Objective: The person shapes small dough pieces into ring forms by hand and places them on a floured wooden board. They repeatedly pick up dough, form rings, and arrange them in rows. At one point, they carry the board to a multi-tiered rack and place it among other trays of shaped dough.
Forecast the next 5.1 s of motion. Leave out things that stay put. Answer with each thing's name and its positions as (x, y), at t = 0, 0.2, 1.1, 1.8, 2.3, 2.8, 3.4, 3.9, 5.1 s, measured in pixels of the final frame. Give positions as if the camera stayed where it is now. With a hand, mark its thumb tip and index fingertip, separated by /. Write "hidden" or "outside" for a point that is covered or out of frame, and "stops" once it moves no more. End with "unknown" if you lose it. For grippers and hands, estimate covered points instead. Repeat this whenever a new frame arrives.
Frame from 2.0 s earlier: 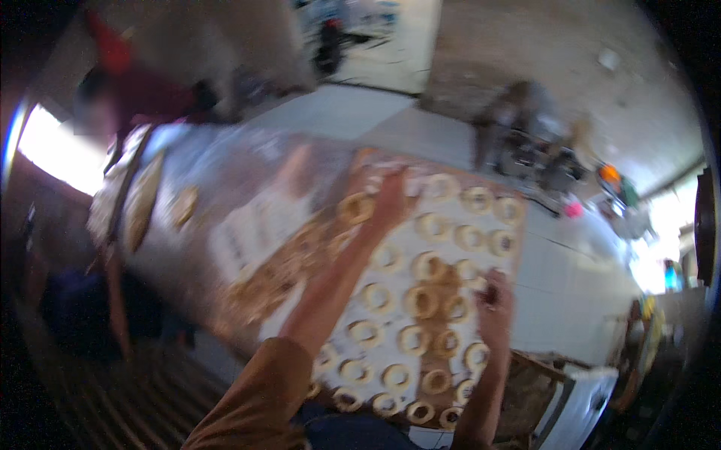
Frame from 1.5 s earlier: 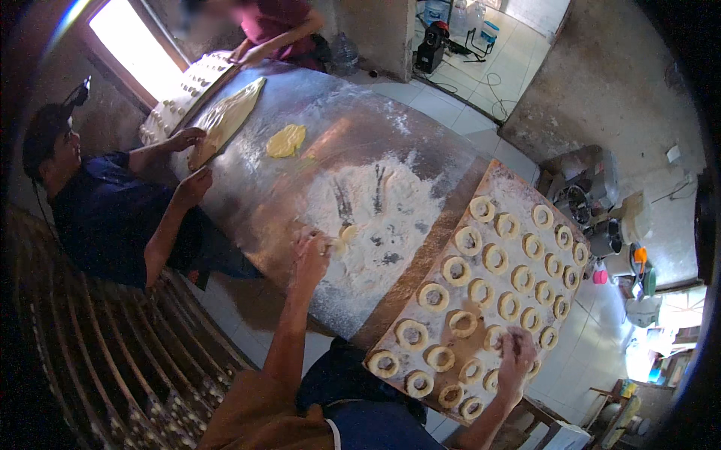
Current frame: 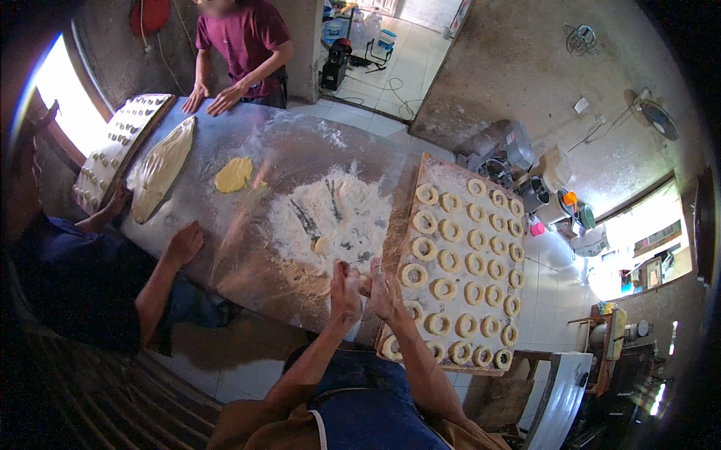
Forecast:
pale round dough piece: (363, 281) (387, 281) (457, 226) (459, 179) stops
pale round dough piece: (322, 245) (322, 245) (322, 245) hidden hidden (306, 250) (324, 277) (325, 297) (381, 282)
left hand: (349, 272)/(349, 272) (367, 258)/(373, 267) (437, 214)/(439, 220) (446, 172)/(439, 167) (340, 221)/(334, 211) (321, 263)/(312, 245) (322, 279)/(323, 271) (322, 301)/(325, 276) (354, 260)/(365, 269)
right hand: (375, 263)/(367, 284) (402, 263)/(382, 278) (459, 221)/(445, 236) (472, 206)/(485, 189) (507, 287)/(509, 281) (390, 291)/(387, 284) (332, 280)/(336, 262) (341, 276)/(329, 263) (379, 279)/(376, 277)

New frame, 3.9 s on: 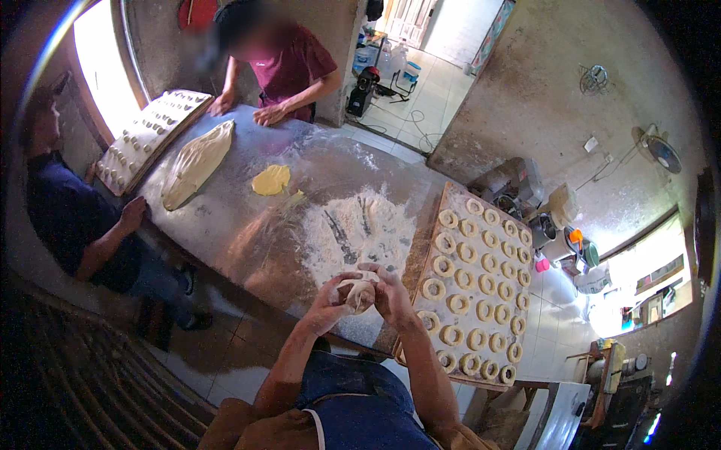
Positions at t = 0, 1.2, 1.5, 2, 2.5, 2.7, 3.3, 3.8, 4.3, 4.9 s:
pale round dough piece: (360, 294) (405, 290) (425, 287) (442, 282) (462, 255) (463, 234) (447, 197) (448, 196) (447, 196) (433, 195)
left hand: (352, 300)/(357, 278) (380, 270)/(389, 279) (403, 265)/(410, 275) (421, 266)/(428, 271) (439, 239)/(445, 246) (439, 222)/(445, 228) (430, 190)/(424, 191) (435, 197)/(430, 189) (430, 199)/(425, 188) (418, 194)/(422, 179)
right hand: (374, 277)/(361, 267) (401, 289)/(398, 288) (424, 280)/(410, 287) (440, 272)/(426, 287) (457, 246)/(444, 262) (466, 229)/(451, 240) (476, 227)/(487, 208) (524, 320)/(525, 314) (536, 347)/(536, 344) (523, 366)/(522, 364)

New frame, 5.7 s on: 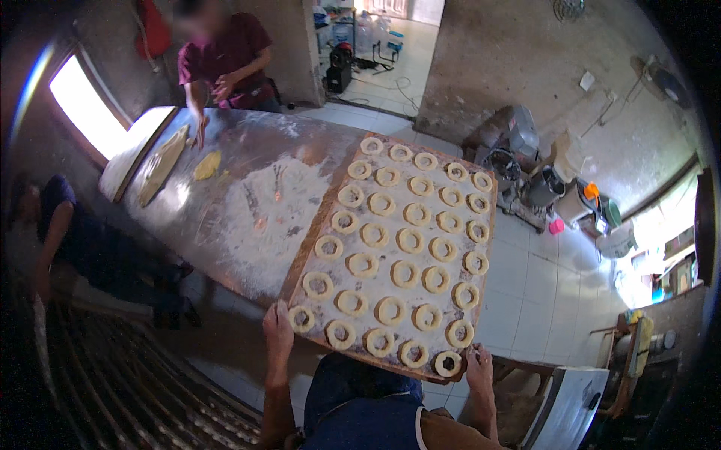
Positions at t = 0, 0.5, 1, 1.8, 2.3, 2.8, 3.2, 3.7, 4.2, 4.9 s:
floured wooden board of dough rings: (403, 250) (401, 271) (355, 306) outside hidden hidden hidden hidden hidden hidden
pale dough ring: (426, 161) (429, 192) (450, 352) hidden hidden hidden hidden hidden hidden hidden
pale round dough piece: (400, 153) (401, 183) (414, 365) hidden hidden hidden hidden hidden hidden hidden
pale round dough piece: (372, 146) (371, 183) (221, 265) hidden hidden hidden hidden hidden hidden hidden
left hand: (278, 304)/(285, 309) (278, 309)/(290, 296) (335, 438)/(325, 413) outside unknown
right hand: (469, 349)/(468, 347) (471, 358)/(470, 320) (489, 309)/(477, 291) (328, 360)/(313, 363) outside outside outside unknown

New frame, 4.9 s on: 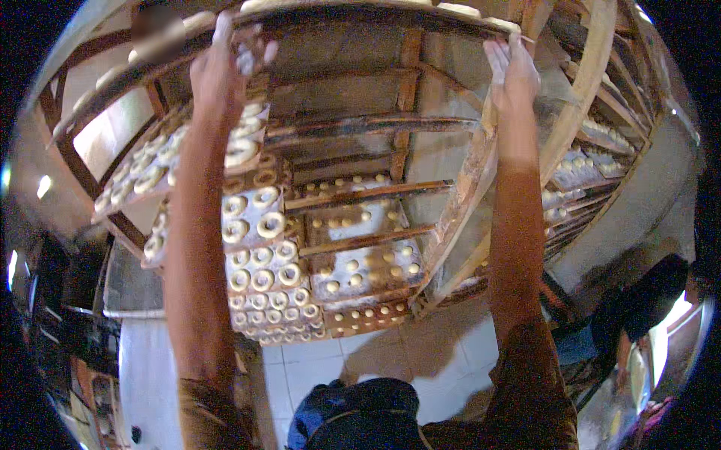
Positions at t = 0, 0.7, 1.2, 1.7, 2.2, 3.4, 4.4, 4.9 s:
pale round dough piece: hidden outside outside (582, 449) outside outside outside outside
left hand: (231, 25)/(258, 37) outside outside (572, 449)/(582, 447) outside outside outside outside
right hand: (520, 47)/(513, 42) outside outside outside outside outside outside outside

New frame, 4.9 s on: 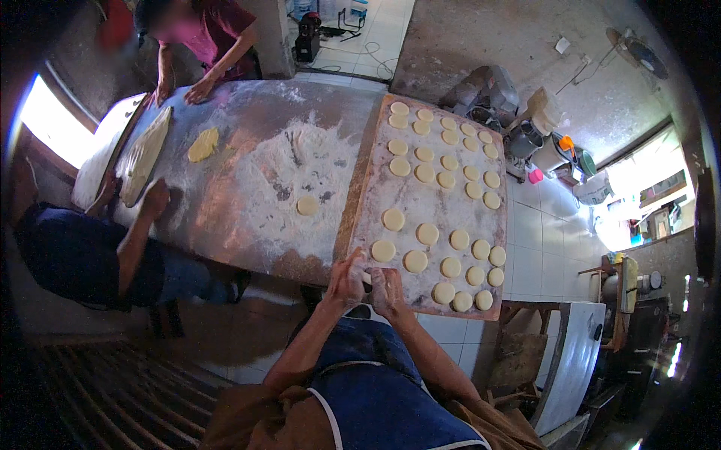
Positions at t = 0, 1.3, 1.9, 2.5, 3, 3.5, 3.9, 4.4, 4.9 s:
pale round dough piece: (383, 251) (385, 245) (276, 217) (273, 210) stops
pale round dough piece: (416, 261) (418, 266) (320, 222) (319, 222) (337, 229) (364, 256) (374, 263) (378, 245) (377, 243)
left hand: (350, 258)/(358, 252) (389, 254)/(386, 242) (287, 218)/(283, 210) (313, 228)/(318, 209) (329, 211)/(337, 219) (357, 237)/(363, 242) (352, 239)/(365, 248) (364, 233)/(357, 226) (398, 220)/(397, 204)
right hand: (370, 271)/(361, 276) (418, 270)/(422, 257) (326, 228)/(335, 219) (335, 217)/(334, 211) (354, 219)/(336, 231) (377, 241)/(366, 257) (381, 252)/(371, 264) (397, 257)/(413, 236) (425, 237)/(435, 230)

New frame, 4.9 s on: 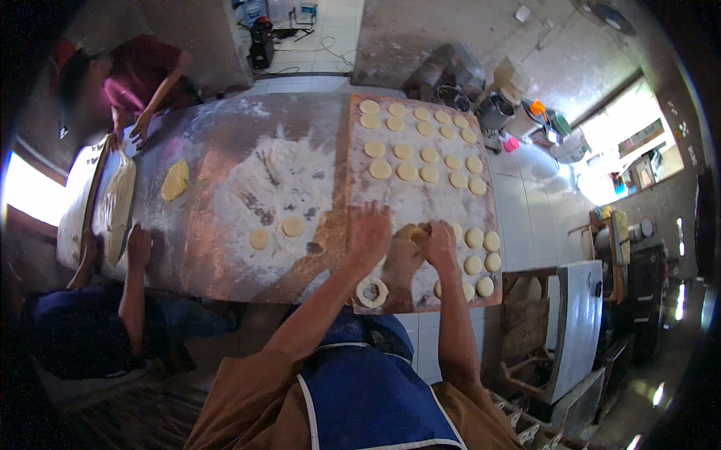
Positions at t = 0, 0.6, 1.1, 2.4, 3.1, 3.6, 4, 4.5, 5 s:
pale round dough piece: (374, 222) (273, 241) (276, 241) (276, 241) (276, 241) (276, 241) (276, 241) (279, 239) (261, 238)
pale round dough piece: (418, 235) (318, 229) (302, 231) (359, 242) (373, 250) (372, 220) stops
pale round dough piece: (449, 263) (449, 263) (449, 263) (449, 263) (449, 263) (449, 263) (453, 262) (339, 212) (300, 212)
left hand: (388, 225)/(384, 209) (284, 238)/(276, 228) (302, 232)/(302, 223) (340, 222)/(353, 229) (355, 229)/(366, 238) (345, 204)/(340, 200) (361, 218)/(354, 208) (286, 230)/(285, 227) (297, 216)/(297, 209)
right hand: (418, 237)/(426, 229) (327, 224)/(331, 216) (312, 237)/(319, 221) (373, 222)/(356, 242) (375, 237)/(372, 249) (380, 223)/(389, 212) (449, 265)/(461, 252) (346, 216)/(353, 205) (311, 216)/(321, 202)

